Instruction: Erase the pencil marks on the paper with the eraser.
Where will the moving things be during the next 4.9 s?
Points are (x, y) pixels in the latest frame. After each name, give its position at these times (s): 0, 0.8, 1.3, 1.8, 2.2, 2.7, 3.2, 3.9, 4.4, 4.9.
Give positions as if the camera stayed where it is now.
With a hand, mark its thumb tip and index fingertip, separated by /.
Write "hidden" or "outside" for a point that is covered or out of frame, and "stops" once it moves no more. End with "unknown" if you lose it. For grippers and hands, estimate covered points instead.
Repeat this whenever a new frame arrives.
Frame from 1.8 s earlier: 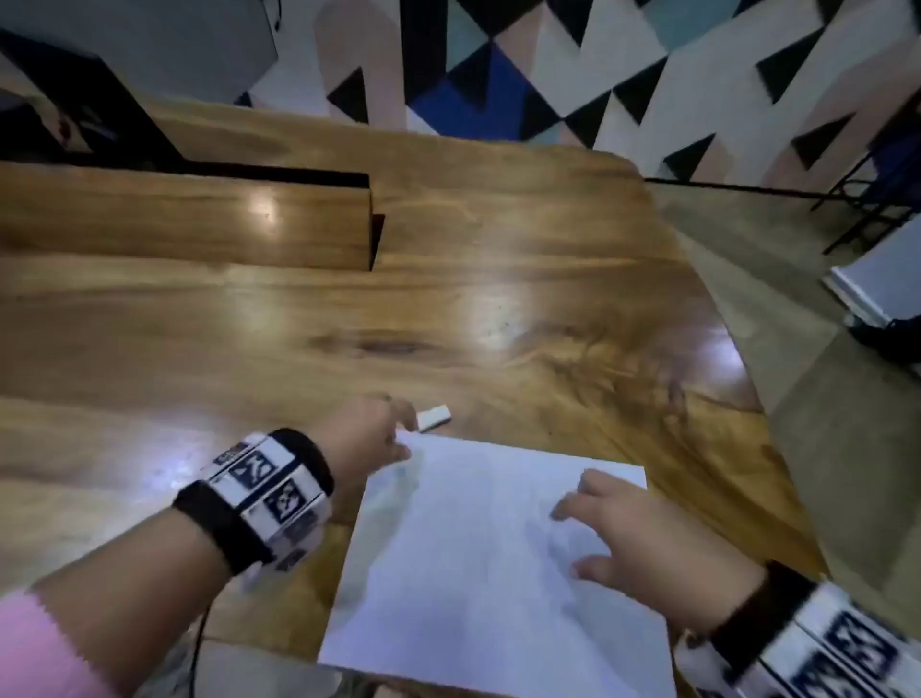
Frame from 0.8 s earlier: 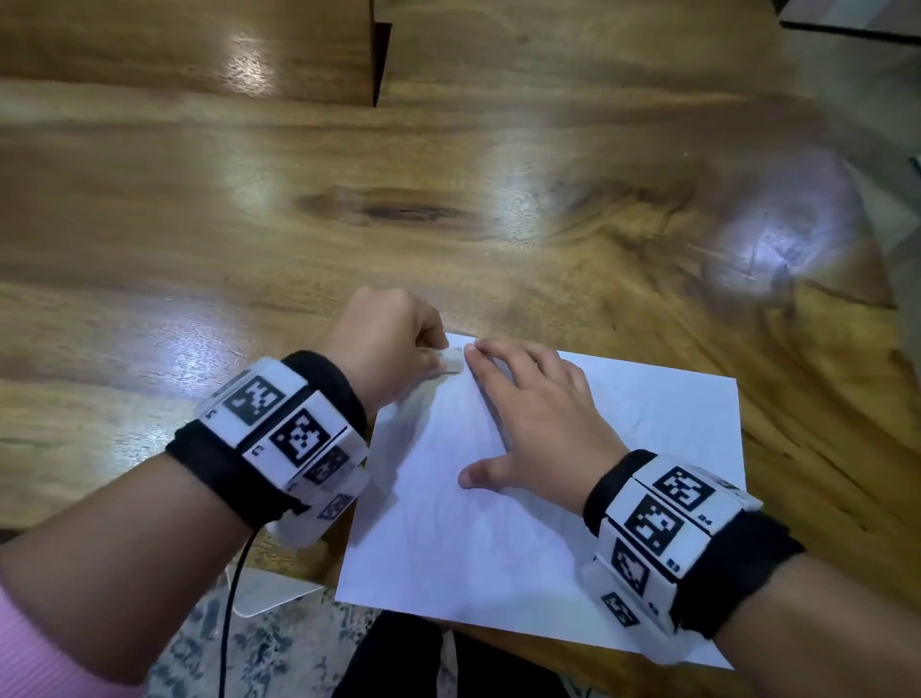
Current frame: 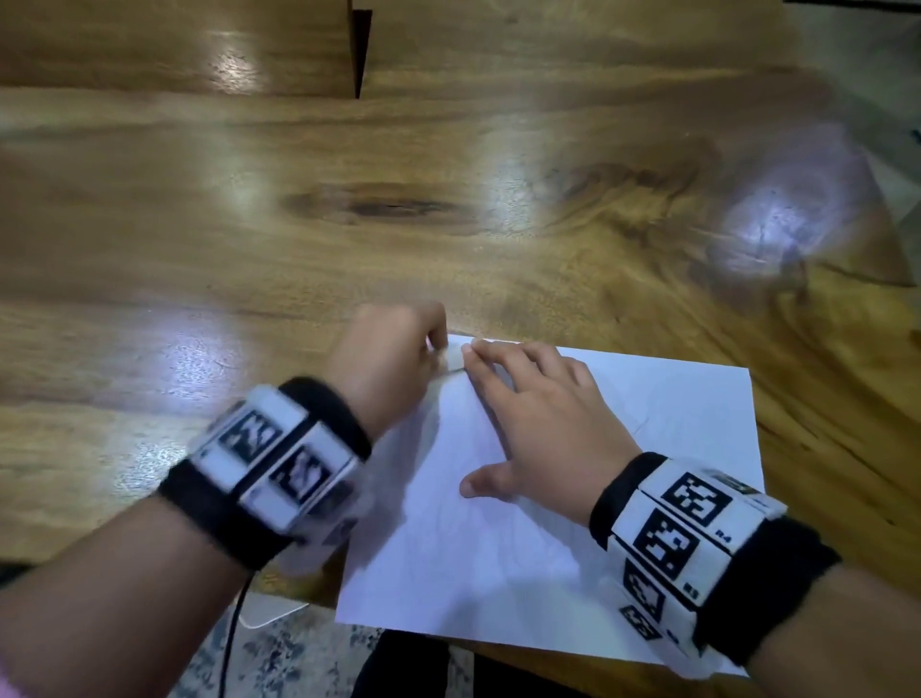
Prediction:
small white eraser: (450, 358) (437, 367) (425, 388) (411, 418) (422, 373) (408, 419) (404, 483) (416, 476) (414, 432) (406, 413)
left hand: (448, 359)/(443, 359) (436, 353)/(444, 342) (433, 380)/(425, 380) (418, 409)/(405, 417) (423, 361)/(426, 352) (413, 415)/(405, 415) (410, 485)/(386, 503) (425, 479)/(396, 492) (430, 430)/(412, 430) (396, 409)/(393, 421)
right hand: (448, 480)/(457, 333) (440, 486)/(450, 335) (440, 486)/(453, 334) (439, 487)/(454, 335) (433, 496)/(452, 337) (433, 498)/(452, 337) (433, 498)/(452, 337) (473, 500)/(473, 340) (468, 501)/(450, 353) (465, 500)/(450, 349)

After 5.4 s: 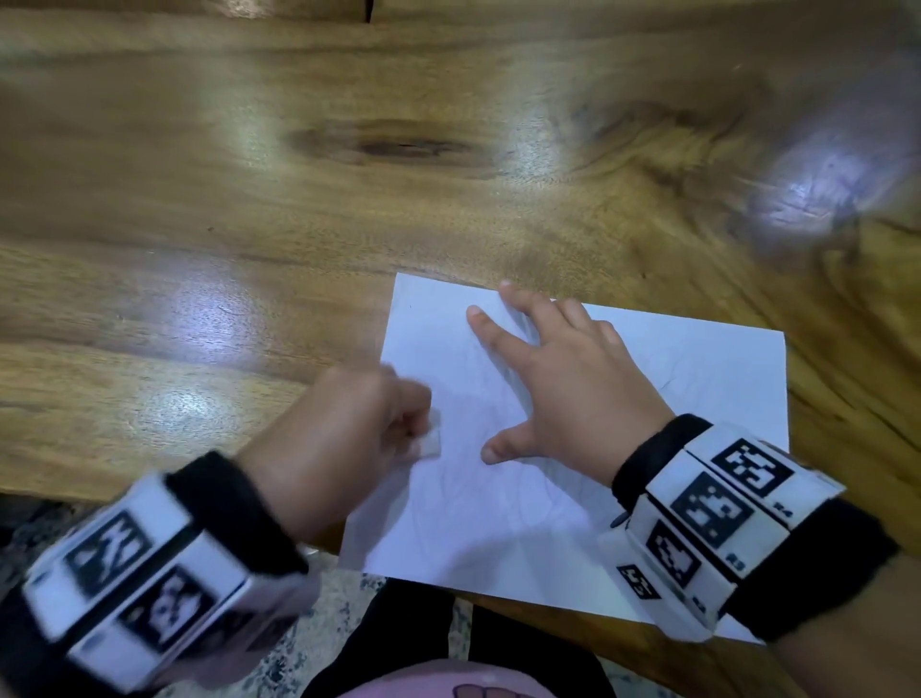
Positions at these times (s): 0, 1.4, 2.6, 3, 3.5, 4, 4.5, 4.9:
small white eraser: (426, 440) (434, 377) (459, 365) (481, 314) (487, 407) (474, 348) (473, 462) (495, 451)
left hand: (443, 439)/(410, 443) (417, 373)/(421, 374) (458, 354)/(464, 349) (473, 314)/(478, 313) (471, 389)/(486, 394) (470, 335)/(470, 334) (463, 450)/(469, 454) (495, 439)/(487, 454)
right hand: (473, 457)/(463, 300) (473, 456)/(463, 300) (490, 448)/(486, 301) (497, 450)/(496, 325) (510, 441)/(497, 309) stops

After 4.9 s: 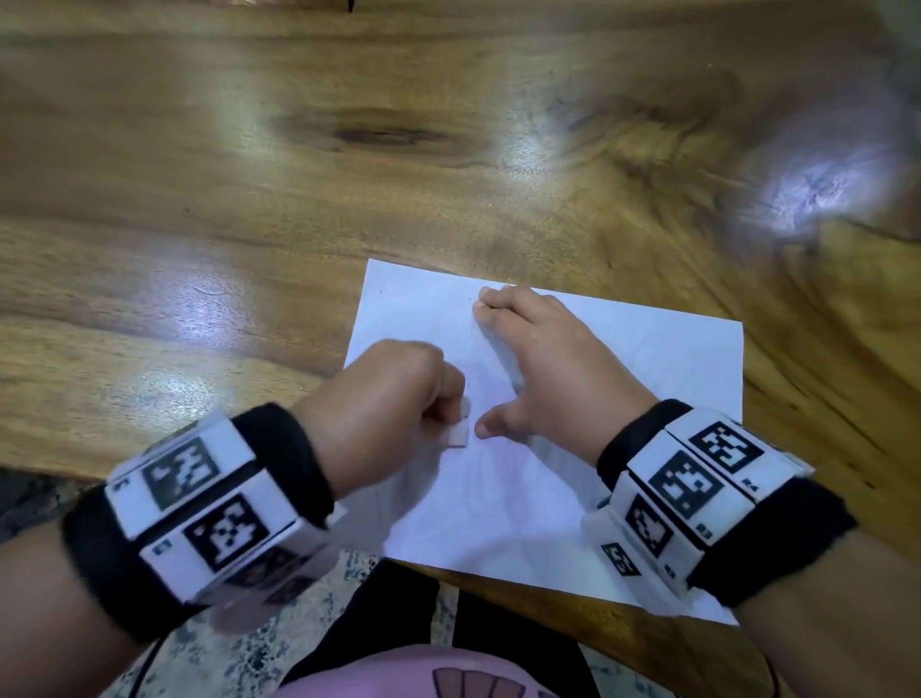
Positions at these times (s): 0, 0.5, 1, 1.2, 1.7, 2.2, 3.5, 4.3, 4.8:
small white eraser: (456, 430) (454, 427) (476, 349) (482, 304) (480, 373) (501, 345) (457, 393) (529, 300) (504, 331)
left hand: (457, 419)/(447, 432) (435, 418)/(436, 429) (469, 345)/(478, 346) (480, 304)/(483, 301) (474, 361)/(480, 359) (483, 338)/(494, 347) (443, 387)/(455, 386) (524, 294)/(527, 289) (494, 328)/(503, 323)
right hand: (471, 429)/(466, 291) (487, 424)/(487, 282) (500, 433)/(504, 289) (499, 432)/(506, 288) (500, 431)/(505, 287) (501, 433)/(508, 290) (502, 436)/(509, 291) (545, 445)/(547, 297) (543, 440)/(546, 295)

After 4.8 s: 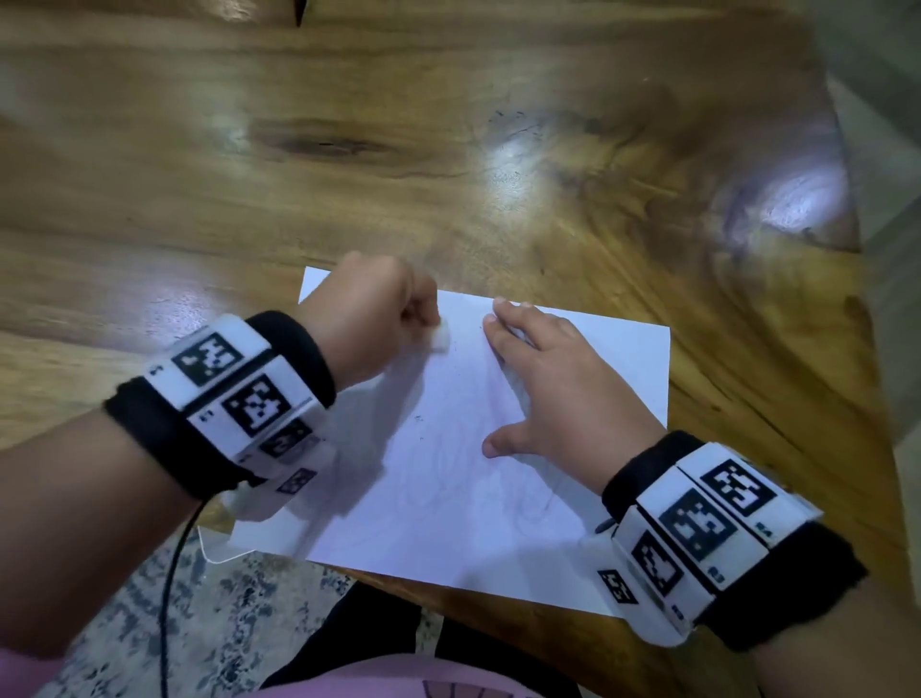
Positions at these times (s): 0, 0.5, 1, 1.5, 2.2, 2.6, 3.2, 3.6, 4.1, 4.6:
small white eraser: (436, 337) (452, 415) (467, 330) (459, 412) (432, 430) (460, 374) (467, 414) (441, 379) (423, 444) (414, 387)
left hand: (427, 334)/(435, 329) (451, 409)/(443, 408) (457, 323)/(468, 325) (457, 399)/(451, 404) (428, 411)/(430, 414) (449, 370)/(455, 375) (447, 392)/(460, 398) (433, 373)/(436, 376) (410, 434)/(403, 442) (395, 389)/(403, 392)

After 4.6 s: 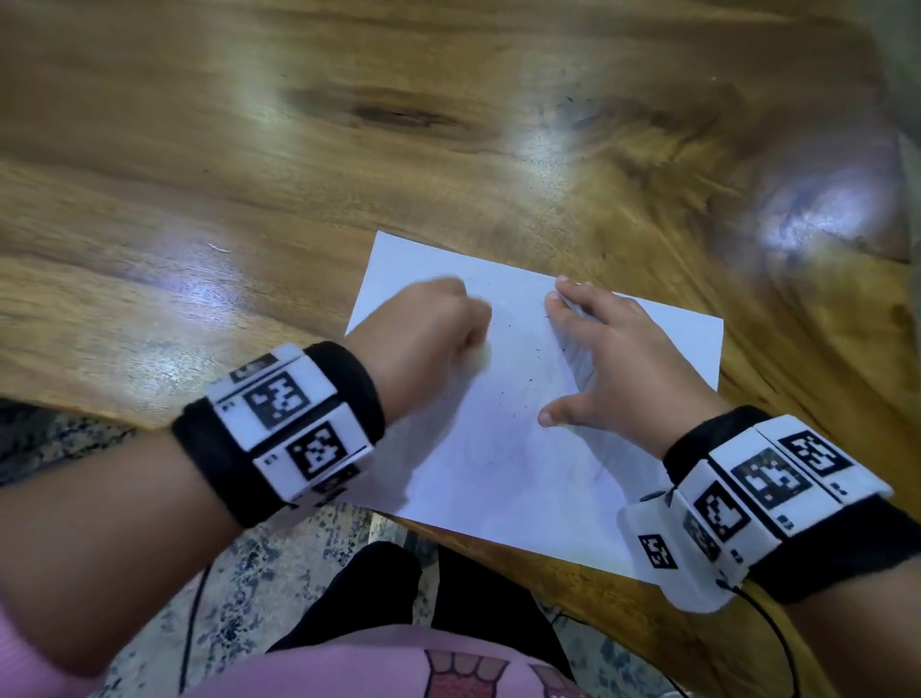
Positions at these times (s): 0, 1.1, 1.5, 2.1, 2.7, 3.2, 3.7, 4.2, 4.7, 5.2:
small white eraser: (478, 354) (399, 375) (417, 363) (361, 405) (387, 327) (414, 339) (386, 395) (360, 423) (407, 364) (417, 372)
left hand: (460, 354)/(467, 358) (395, 361)/(393, 352) (413, 355)/(411, 343) (367, 406)/(345, 405) (392, 327)/(382, 320) (418, 341)/(406, 331) (385, 393)/(367, 391) (350, 423)/(347, 417) (413, 362)/(420, 347) (417, 371)/(403, 373)
right hand: (533, 419)/(542, 283) (537, 361)/(579, 274) (508, 385)/(516, 262) (441, 433)/(446, 293) stops

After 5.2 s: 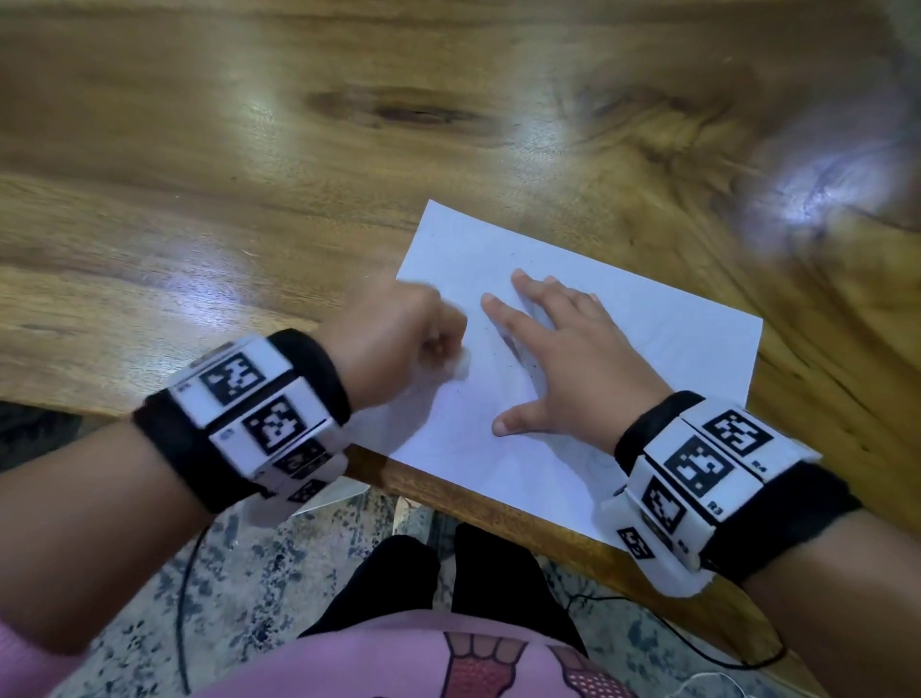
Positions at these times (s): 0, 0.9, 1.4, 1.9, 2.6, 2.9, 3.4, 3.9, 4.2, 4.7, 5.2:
small white eraser: (456, 366) (448, 418) (452, 348) (433, 410) (419, 444) (438, 427) (441, 432) (466, 428) (460, 451) (486, 392) (507, 363)
left hand: (456, 365)/(443, 367) (434, 404)/(438, 409) (430, 349)/(442, 354) (434, 411)/(417, 413) (413, 438)/(399, 442) (430, 426)/(415, 438) (442, 437)/(431, 439) (463, 424)/(463, 430) (452, 442)/(456, 454) (469, 384)/(474, 389) (509, 353)/(506, 358)
right hand: (484, 430)/(480, 289) (484, 428)/(481, 286) (485, 427)/(482, 287) (485, 425)/(482, 285) (484, 424)/(481, 285) (485, 425)/(482, 286) (486, 427)/(483, 288) (488, 426)/(482, 289) (487, 426)/(482, 288) (513, 446)/(494, 287) (531, 447)/(506, 281)

